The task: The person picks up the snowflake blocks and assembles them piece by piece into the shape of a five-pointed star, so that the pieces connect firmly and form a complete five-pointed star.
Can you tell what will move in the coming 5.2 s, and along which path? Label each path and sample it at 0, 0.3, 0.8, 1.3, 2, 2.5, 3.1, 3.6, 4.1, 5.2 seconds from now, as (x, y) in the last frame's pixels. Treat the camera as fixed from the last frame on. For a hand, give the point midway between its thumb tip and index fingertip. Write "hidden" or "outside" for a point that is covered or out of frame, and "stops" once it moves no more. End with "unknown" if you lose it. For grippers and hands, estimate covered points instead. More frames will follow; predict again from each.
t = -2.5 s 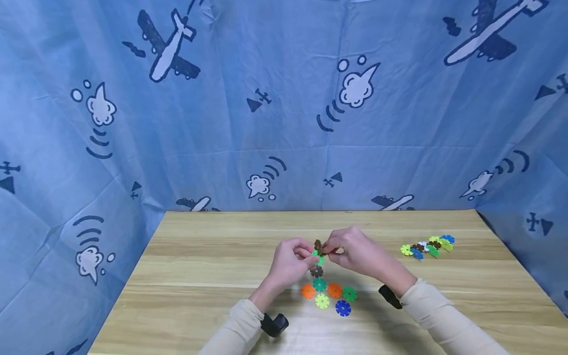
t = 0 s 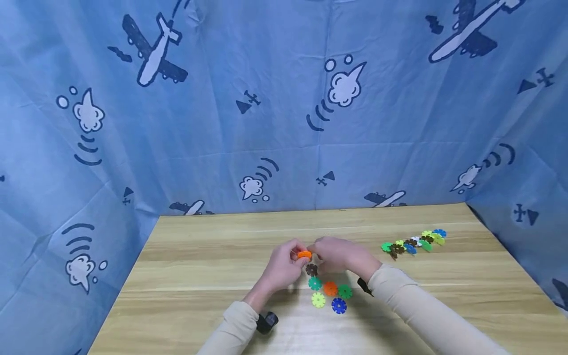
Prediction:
brown snowflake block: (311, 269) (313, 269) (319, 262) (317, 243) (317, 252) (313, 242) (300, 235) (296, 237) (302, 238) (308, 244)
teal snowflake block: (315, 283) (315, 283) (315, 283) (315, 283) (315, 283) (315, 283) (315, 283) (312, 278) (314, 236) (315, 246)
left hand: (318, 259) (321, 251) (323, 251) (326, 255) (321, 258) (320, 252) (315, 247) (314, 248) (319, 249) (322, 257)
right hand: (328, 264) (327, 272) (326, 264) (328, 242) (327, 252) (324, 239) (322, 280) (324, 272) (330, 238) (325, 246)

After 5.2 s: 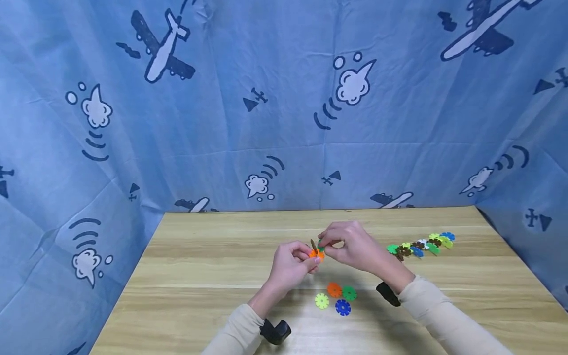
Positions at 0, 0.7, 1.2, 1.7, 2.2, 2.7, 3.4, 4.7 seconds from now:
orange snowflake block: (316, 255) (315, 260) (307, 246) (296, 239) (300, 240) (302, 243) (303, 251) (303, 258)
brown snowflake block: (313, 245) (312, 249) (309, 234) (302, 231) (308, 235) (310, 236) (311, 244) (312, 249)
teal snowflake block: (320, 247) (320, 254) (316, 239) (308, 237) (313, 241) (316, 243) (315, 252) (316, 260)
orange snowflake block: (335, 290) (335, 290) (335, 290) (333, 289) (325, 256) (328, 243) (327, 249) (327, 259)
left hand: (327, 258) (325, 261) (319, 247) (309, 238) (314, 240) (317, 242) (317, 251) (318, 258)
right hand: (331, 247) (331, 251) (331, 241) (336, 295) (335, 261) (337, 243) (335, 249) (333, 258)

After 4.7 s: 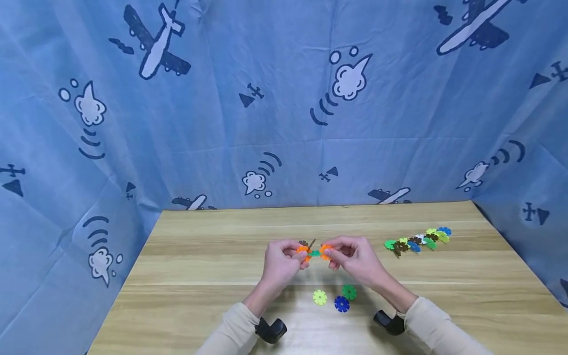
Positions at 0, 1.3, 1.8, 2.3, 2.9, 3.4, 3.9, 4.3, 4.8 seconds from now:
green and brown snowflake block cluster: (396, 247) (396, 247) (396, 247) (386, 244) (354, 223) (337, 226) (338, 228) (337, 231) (338, 234)
orange snowflake block: (303, 252) (304, 224) (298, 229) (293, 232) (295, 229) (295, 230) (295, 232) (296, 232) (298, 237)
brown snowflake block: (311, 244) hidden (303, 240) (298, 242) (301, 239) (301, 239) (302, 240) (303, 241) (305, 245)
teal snowflake block: (315, 253) (314, 229) (309, 236) (304, 237) (306, 234) (306, 234) (306, 235) (307, 237) (310, 242)
orange snowflake block: (326, 252) (325, 229) (320, 239) (315, 241) (317, 236) (317, 237) (317, 238) (318, 240) (321, 243)
left hand: (317, 252) (326, 226) (324, 234) (320, 237) (322, 234) (322, 235) (323, 236) (323, 237) (328, 242)
right hand: (331, 251) (331, 231) (348, 235) (404, 246) (358, 220) (343, 221) (343, 222) (341, 225) (342, 230)

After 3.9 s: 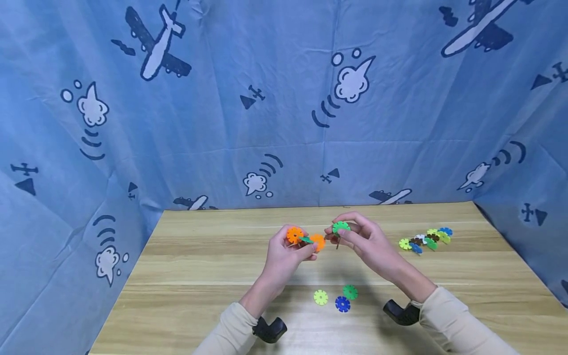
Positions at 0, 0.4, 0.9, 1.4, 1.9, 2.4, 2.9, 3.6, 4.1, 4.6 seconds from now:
green and brown snowflake block cluster: (337, 233) (336, 236) (337, 239) (337, 239) (337, 229) (326, 222) (312, 217) (311, 219) (310, 219) (301, 220)
orange snowflake block: (295, 236) (295, 236) (297, 242) (297, 243) (301, 243) (304, 252) stops
brown snowflake block: (302, 245) (302, 245) (304, 249) (303, 252) (313, 256) (322, 255) (318, 249) stops
teal snowflake block: (306, 240) (307, 241) (310, 247) (308, 247) (313, 245) (315, 249) (310, 245) stops
green snowflake block: (351, 292) (351, 292) (351, 292) (351, 292) (351, 292) (351, 292) (350, 293) (365, 317) (362, 315) (332, 242)
right hand: (344, 226) (342, 230) (342, 235) (341, 236) (344, 226) (347, 215) (354, 294) (362, 301) (371, 311) (346, 241)

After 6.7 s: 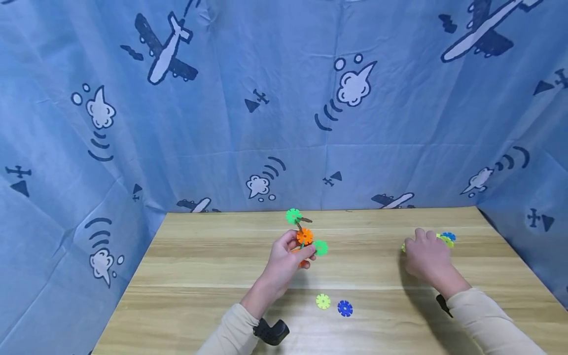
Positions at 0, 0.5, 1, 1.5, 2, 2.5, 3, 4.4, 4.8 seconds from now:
orange snowflake block: (301, 263) (301, 264) (302, 263) (305, 262) (304, 259) (303, 259) (303, 261) (289, 251) (288, 252)
yellow, brown and blue snowflake block cluster: (405, 248) (403, 250) (360, 233) (344, 238) (339, 241) (339, 243) (337, 242) (331, 246) (330, 250)
right hand: (422, 253) (414, 250) (365, 231) (351, 235) (347, 240) (347, 240) (345, 239) (346, 251) (350, 277)

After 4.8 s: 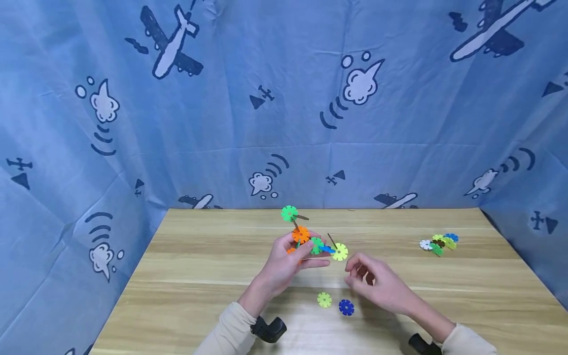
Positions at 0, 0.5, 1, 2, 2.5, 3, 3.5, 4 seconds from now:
green snowflake block: (316, 246) (317, 248) (321, 249) stops
dark blue snowflake block: (346, 308) (349, 311) (344, 288) (334, 235) (337, 235) (337, 238) stops
yellow, brown and blue snowflake block cluster: (335, 249) (335, 251) (339, 252) (343, 257) stops
right hand: (354, 276) (354, 312) unknown

